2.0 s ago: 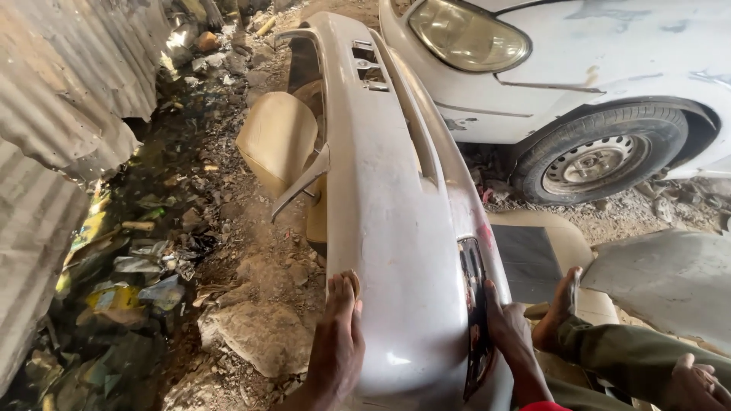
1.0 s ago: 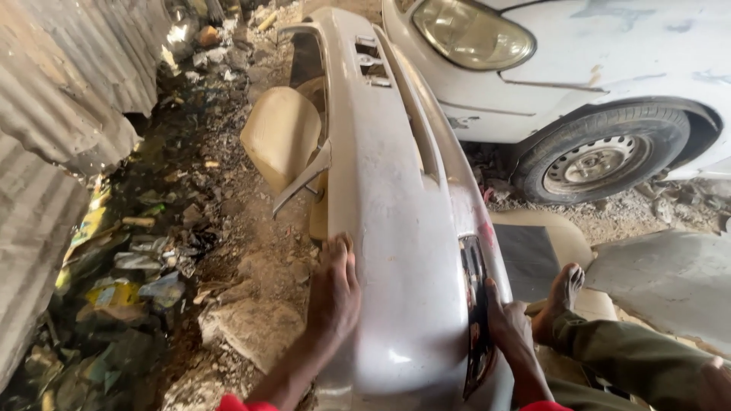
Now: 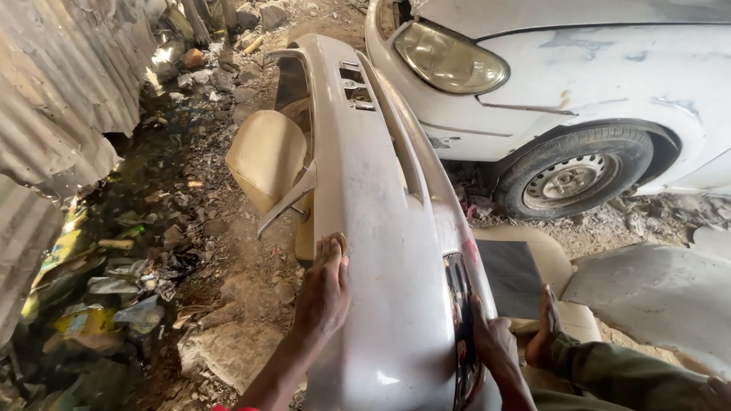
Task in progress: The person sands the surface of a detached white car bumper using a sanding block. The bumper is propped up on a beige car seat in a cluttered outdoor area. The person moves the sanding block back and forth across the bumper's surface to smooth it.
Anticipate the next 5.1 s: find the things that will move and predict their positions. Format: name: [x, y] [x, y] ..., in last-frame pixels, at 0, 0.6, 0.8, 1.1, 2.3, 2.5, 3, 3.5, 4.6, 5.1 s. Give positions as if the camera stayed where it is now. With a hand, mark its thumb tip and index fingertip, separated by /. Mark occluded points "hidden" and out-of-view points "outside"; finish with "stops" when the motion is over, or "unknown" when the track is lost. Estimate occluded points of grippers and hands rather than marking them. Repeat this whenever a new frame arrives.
reddish-brown sanding block: [337, 244] [343, 244] [342, 245] [341, 232] [343, 261] [333, 254] [332, 265] [333, 304] [353, 308] [369, 307]
left hand: [344, 262]/[338, 242] [348, 259]/[341, 238] [351, 259]/[344, 237] [346, 246]/[341, 225] [348, 278]/[344, 256] [340, 270]/[335, 248] [335, 278]/[334, 258] [337, 320]/[333, 292] [356, 330]/[352, 299] [360, 330]/[367, 291]

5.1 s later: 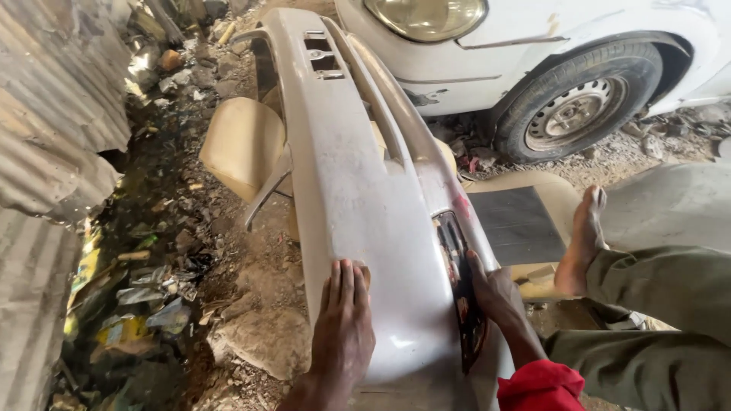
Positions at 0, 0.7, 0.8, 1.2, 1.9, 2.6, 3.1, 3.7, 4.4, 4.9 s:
reddish-brown sanding block: [360, 276] [346, 251] [330, 218] [350, 275] [345, 227] [336, 228] [344, 230] [347, 257] [347, 259] [349, 279]
left hand: [354, 300]/[354, 261] [346, 274]/[343, 239] [339, 240]/[330, 213] [346, 300]/[344, 261] [348, 250]/[343, 220] [339, 252]/[332, 221] [347, 257]/[341, 223] [347, 282]/[338, 245] [348, 283]/[341, 247] [348, 305]/[343, 267]

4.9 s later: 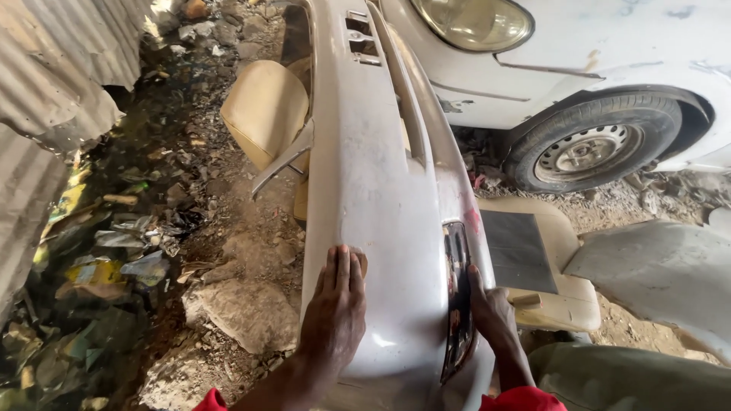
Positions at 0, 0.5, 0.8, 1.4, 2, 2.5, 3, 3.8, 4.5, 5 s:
reddish-brown sanding block: [356, 263] [368, 242] [372, 241] [358, 242] [368, 251] [379, 252] [383, 254] [384, 262] [389, 260] [378, 264]
detached white car bumper: [384, 186] [383, 184] [384, 185] [383, 184] [389, 188] [397, 207] [393, 199] [389, 198] [393, 188] [385, 189]
left hand: [349, 289]/[353, 250] [367, 269]/[366, 233] [381, 258]/[355, 210] [370, 247]/[343, 253] [362, 254]/[332, 265] [371, 255]/[314, 231] [374, 261]/[323, 227] [373, 265]/[330, 273] [357, 226]/[345, 244] [341, 220]/[322, 247]
right hand: [473, 266]/[487, 300] [474, 266]/[489, 300] [475, 265]/[482, 300] [478, 255]/[493, 291] [480, 256]/[499, 292] [484, 261]/[505, 297] [483, 261]/[501, 293] [445, 252]/[481, 240] [367, 271]/[384, 243] [362, 281]/[371, 249]

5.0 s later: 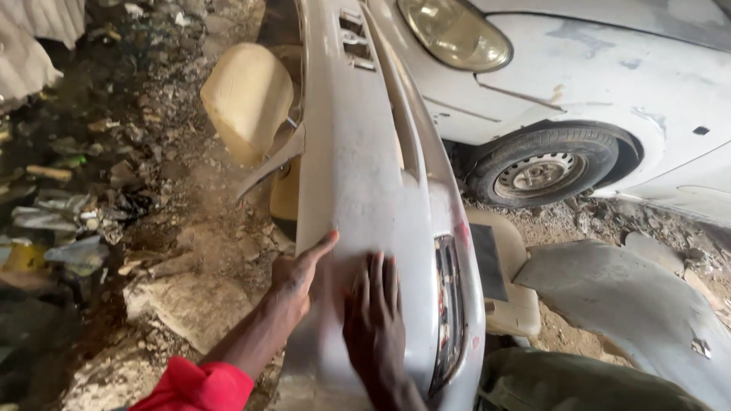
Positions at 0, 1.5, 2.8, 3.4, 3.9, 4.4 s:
reddish-brown sanding block: [370, 280] [363, 254] [347, 294] [334, 253] stops
left hand: [335, 232]/[306, 255] [333, 226]/[305, 254] [333, 225]/[312, 249] [318, 221]/[318, 239] [325, 224]/[322, 245] [321, 220]/[309, 252]
right hand: [352, 296]/[364, 264] [348, 273]/[356, 240] [340, 315]/[343, 281] [320, 276]/[327, 242] [334, 287]/[329, 252] [335, 281]/[328, 248]

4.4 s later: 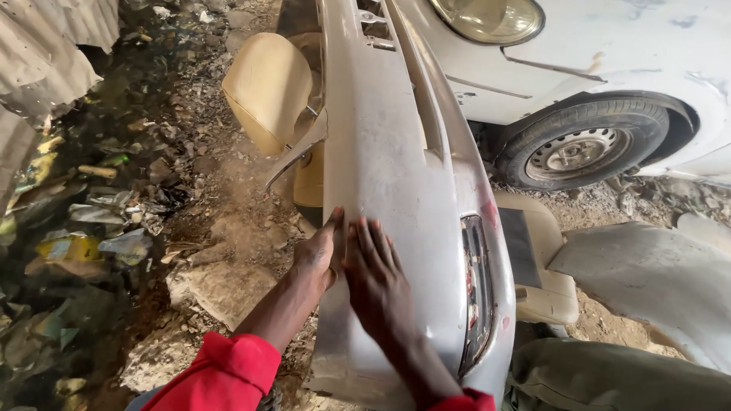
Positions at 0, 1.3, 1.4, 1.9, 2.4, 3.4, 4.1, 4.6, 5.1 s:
reddish-brown sanding block: [361, 242] [374, 276] [373, 284] [373, 286] [378, 283] [375, 293] [377, 263] [381, 274] [385, 277]
left hand: [342, 207]/[333, 239] [346, 205]/[324, 242] [344, 206]/[325, 241] [347, 205]/[324, 245] [350, 204]/[324, 246] [338, 203]/[317, 236] [339, 202]/[329, 228] [339, 203]/[327, 232] [346, 200]/[329, 221]
right hand: [358, 266]/[350, 234] [354, 292]/[362, 258] [359, 302]/[359, 270] [370, 303]/[361, 270] [369, 297]/[366, 266] [375, 310]/[365, 275] [384, 283]/[368, 248] [377, 290]/[371, 259] [366, 288]/[370, 264]

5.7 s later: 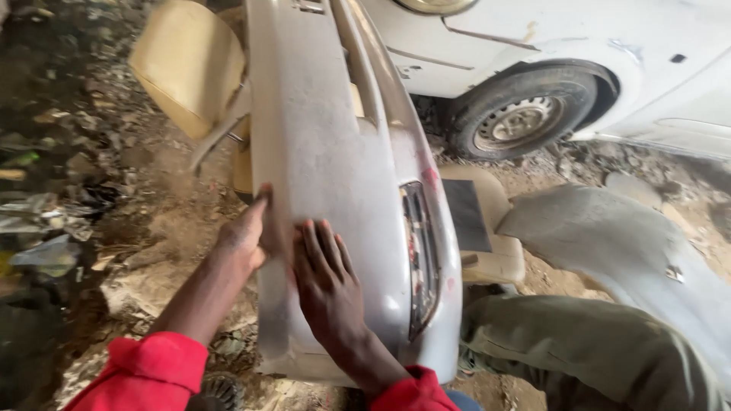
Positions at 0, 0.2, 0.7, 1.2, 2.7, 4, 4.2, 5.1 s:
reddish-brown sanding block: [312, 245] [310, 219] [312, 221] [303, 232] [306, 226] stops
left hand: [289, 166]/[265, 210] [289, 184]/[269, 222] [306, 227]/[286, 231] [323, 226]/[289, 234] [320, 221]/[286, 221] [321, 218]/[294, 217] [320, 219]/[293, 217] [314, 219]/[290, 214]
right hand: [297, 260]/[298, 237] [290, 233]/[295, 206] [350, 228]/[358, 194] [400, 220]/[427, 206] [412, 268]/[428, 248] [417, 296]/[427, 274] [417, 299]/[429, 276] [414, 285]/[425, 270]

